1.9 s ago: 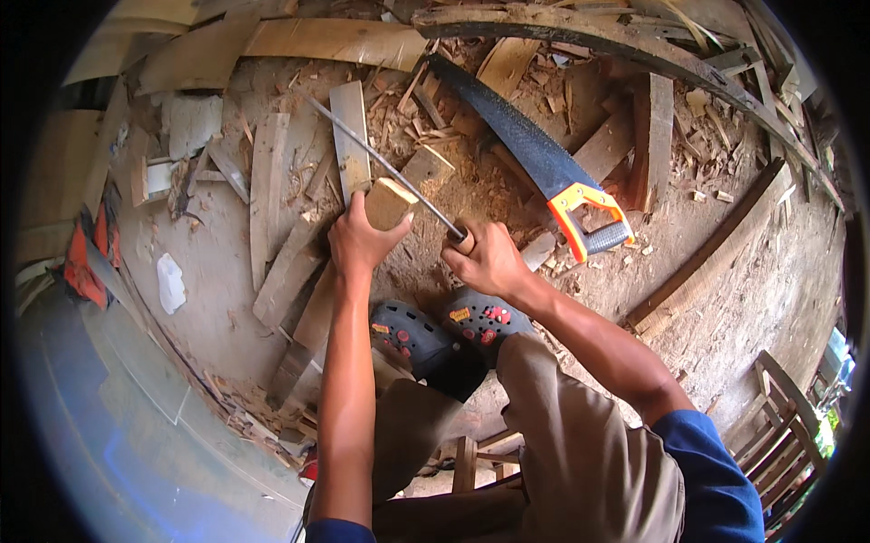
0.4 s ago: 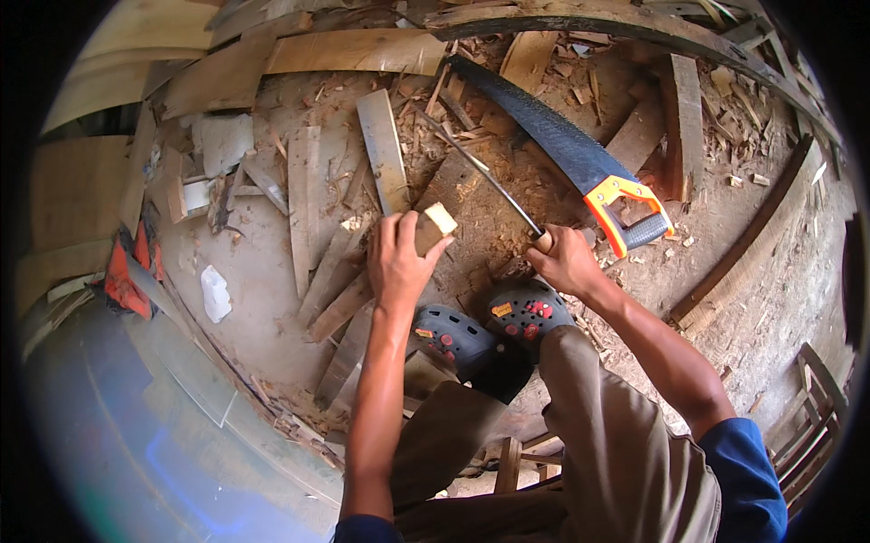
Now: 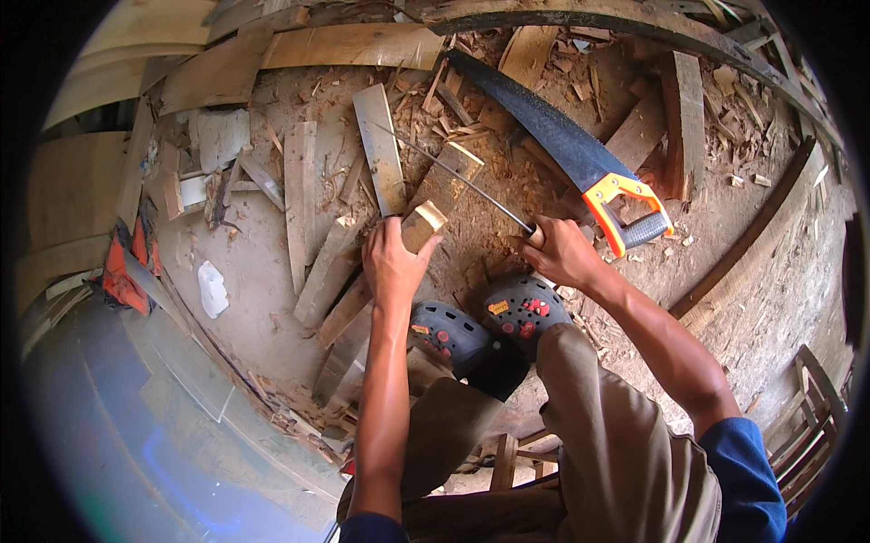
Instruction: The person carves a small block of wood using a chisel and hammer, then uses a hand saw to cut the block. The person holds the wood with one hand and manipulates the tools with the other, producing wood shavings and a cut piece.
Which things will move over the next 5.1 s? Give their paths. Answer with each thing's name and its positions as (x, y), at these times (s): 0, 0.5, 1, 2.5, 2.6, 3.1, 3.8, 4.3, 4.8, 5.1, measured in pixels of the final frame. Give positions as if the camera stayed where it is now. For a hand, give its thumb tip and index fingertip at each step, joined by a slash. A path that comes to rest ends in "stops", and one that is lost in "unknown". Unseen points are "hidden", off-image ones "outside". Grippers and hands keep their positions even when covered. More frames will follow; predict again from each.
long knife with wooden handle: (465, 183) (453, 212) (465, 213) (425, 218) (408, 232) (421, 217) (455, 211) (456, 218) (407, 213) (456, 184)
right hand: (520, 244)/(541, 245) (509, 241)/(524, 238) (510, 229)/(521, 223) (504, 234)/(510, 225) (502, 234)/(507, 226) (505, 233)/(511, 227) (508, 231)/(518, 227) (504, 234)/(513, 228) (504, 233)/(517, 232) (518, 232)/(530, 230)

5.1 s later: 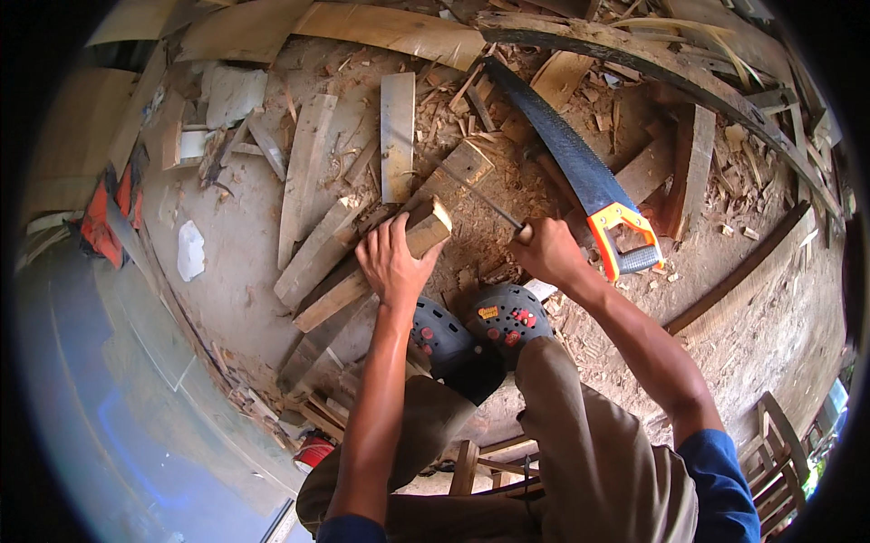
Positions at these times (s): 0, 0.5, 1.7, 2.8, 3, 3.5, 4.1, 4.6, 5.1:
wooden block: (372, 269) (376, 274) (335, 293) (361, 273) (358, 273) (374, 253) (364, 254) (376, 245) (365, 252)
long knife with wooden handle: (465, 186) (476, 185) (417, 200) (446, 192) (448, 193) (456, 183) (411, 185) (445, 183) (446, 175)
left hand: (436, 239)/(403, 213) (443, 260)/(399, 218) (417, 256)/(386, 217) (404, 253)/(366, 227) (410, 255)/(367, 233) (408, 267)/(364, 243) (401, 265)/(354, 233) (403, 263)/(357, 236) (385, 256)/(360, 234)
right hand: (518, 243)/(528, 243) (529, 253)/(541, 254) (483, 254)/(498, 253) (482, 249)/(514, 261) (484, 247)/(515, 258) (496, 241)/(525, 250) (476, 235)/(506, 238) (485, 233)/(510, 247) (487, 236)/(511, 254)

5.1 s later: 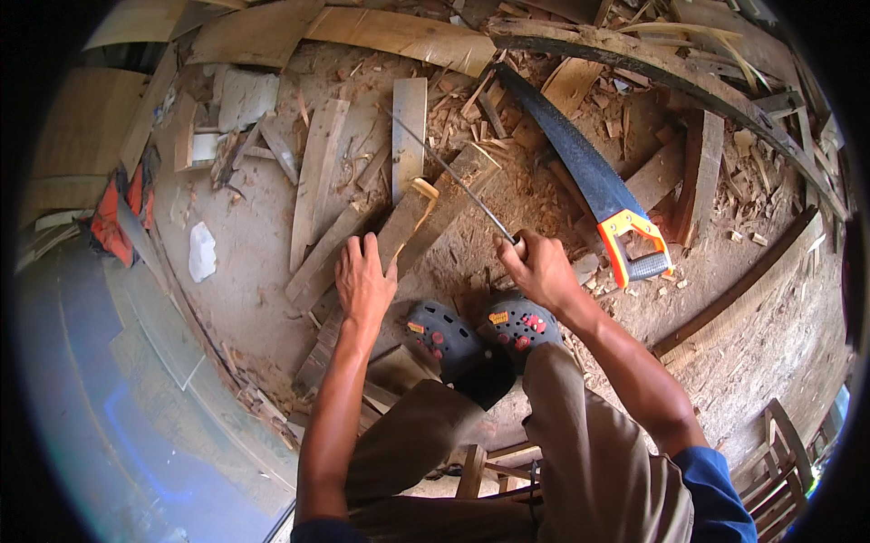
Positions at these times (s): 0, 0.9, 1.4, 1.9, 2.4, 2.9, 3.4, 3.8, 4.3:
wooden block: (378, 255) (381, 258) (385, 253) (383, 256) (306, 271) (270, 496) outside outside outside
long knife with wooden handle: (458, 181) (454, 195) (465, 201) (458, 202) (519, 214) (524, 214) (530, 214) stops
left hand: (397, 259)/(373, 238) (424, 232)/(383, 232) (425, 230)/(384, 230) (425, 230)/(383, 230) (310, 266)/(302, 250) (241, 518)/(236, 456) outside/(303, 531) outside/(293, 521) outside/(278, 508)
right hand: (498, 241)/(522, 259) (495, 250)/(509, 257) (498, 251)/(515, 259) (501, 255)/(520, 267) (563, 265)/(581, 240) outside/(132, 541) unknown

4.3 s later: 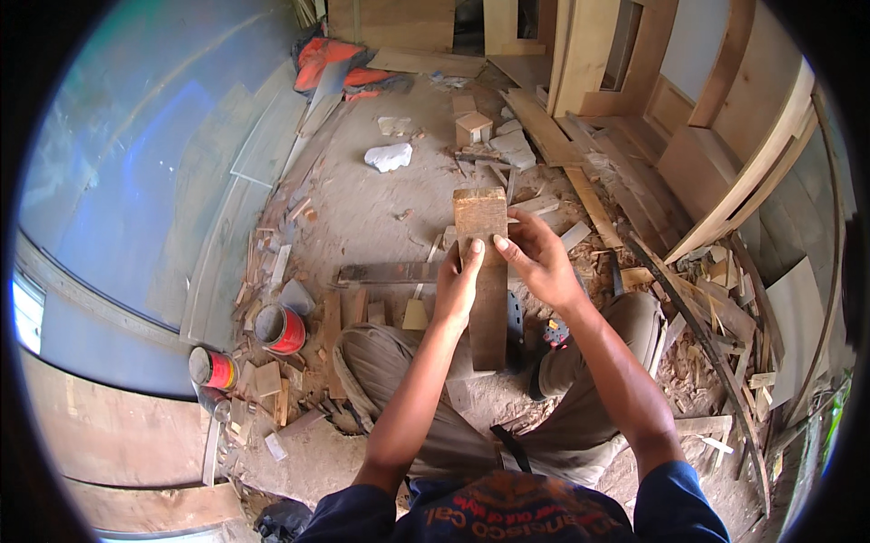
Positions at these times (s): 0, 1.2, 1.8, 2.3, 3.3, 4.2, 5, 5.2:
wooden block: (485, 276) (488, 290) (500, 293) (492, 301) (496, 299) (514, 306) stops
claw hammer with wooden handle: (612, 307) (612, 307) (612, 307) (615, 313) (564, 267) (576, 295) (546, 329) (623, 272)
left hand: (478, 241)/(482, 232) (503, 301)/(490, 284) (506, 309)/(500, 299) (511, 313)/(502, 301) (512, 316)/(491, 284) (518, 322)/(505, 291) (525, 323)/(515, 292) (519, 322)/(507, 291)
right hand: (496, 244)/(501, 215) (520, 343)/(534, 323) (592, 327)/(595, 330) (607, 339)/(625, 331) (573, 322)/(560, 343) (585, 344)/(579, 364) (574, 369)/(580, 376) (606, 344)/(585, 362)

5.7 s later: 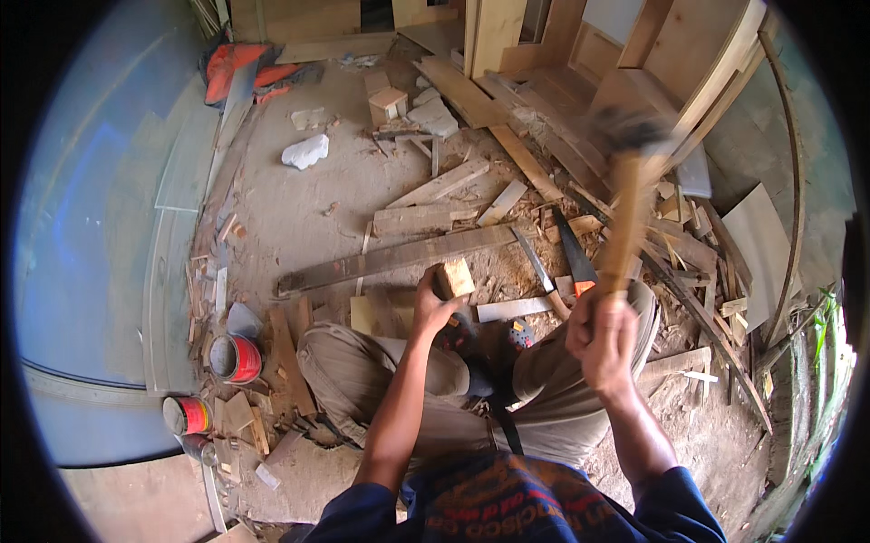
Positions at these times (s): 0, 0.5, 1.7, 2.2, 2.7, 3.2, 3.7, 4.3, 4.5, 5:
wooden block: (453, 282) (461, 277) (473, 268) (450, 270) (438, 266) (452, 271) (445, 263) (445, 266) (435, 264) (436, 265)
claw hammer with wooden handle: (625, 217) (665, 239) (520, 285) (518, 288) (512, 300) (508, 294) (515, 301) (575, 222) (495, 318) (507, 319)
left hand: (467, 295)/(448, 266) (472, 293)/(453, 259) (483, 284)/(463, 251) (469, 285)/(443, 253) (458, 281)/(430, 251) (466, 289)/(439, 256) (460, 280)/(435, 249) (460, 281)/(436, 250) (452, 277)/(427, 249) (454, 274)/(427, 246)
right hand: (604, 302)/(576, 324) (607, 319)/(575, 339) (533, 315)/(536, 337) (529, 318)/(529, 342) (529, 337)/(531, 361) (520, 337)/(521, 359) (529, 346)/(530, 371) (548, 306)/(536, 335) (508, 349)/(513, 365) (516, 345)/(515, 373)

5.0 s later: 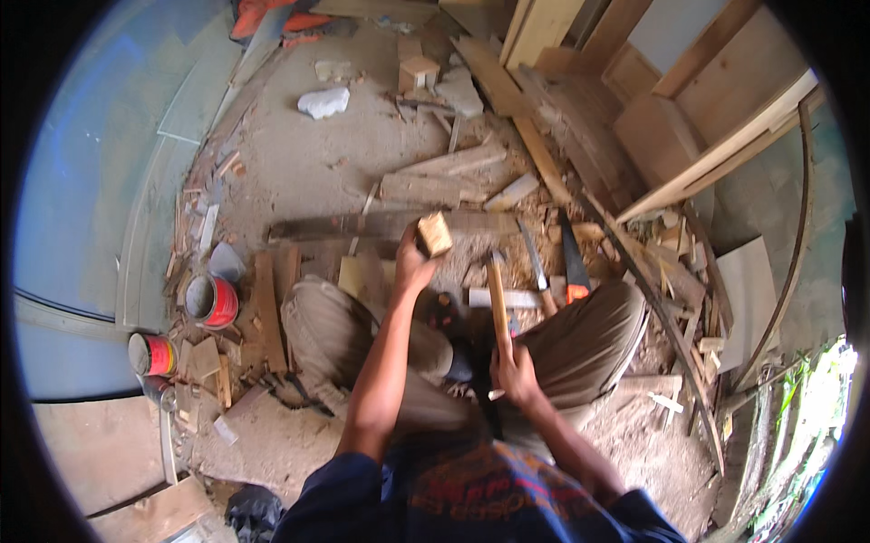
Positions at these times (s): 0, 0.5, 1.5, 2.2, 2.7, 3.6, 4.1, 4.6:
wooden block: (434, 238) (399, 236) (423, 233) (438, 232) (447, 234) (452, 241) (472, 249) (468, 257)
claw hammer with wooden handle: (499, 305) (511, 302) (524, 313) (532, 353) (605, 244) (540, 275) (545, 271) (561, 262)
left hand: (451, 250)/(429, 216) (370, 198)/(377, 182) (436, 216)/(415, 182) (452, 242)/(429, 206) (464, 253)/(439, 217) (468, 256)/(438, 218) (480, 268)/(452, 224) (476, 274)/(453, 226)
right hand: (503, 333)/(497, 361) (518, 337)/(498, 364) (491, 368)/(503, 392) (493, 355)/(504, 365) (608, 284)/(558, 291) (548, 289)/(531, 321) (546, 290)/(525, 324) (562, 290)/(535, 324)

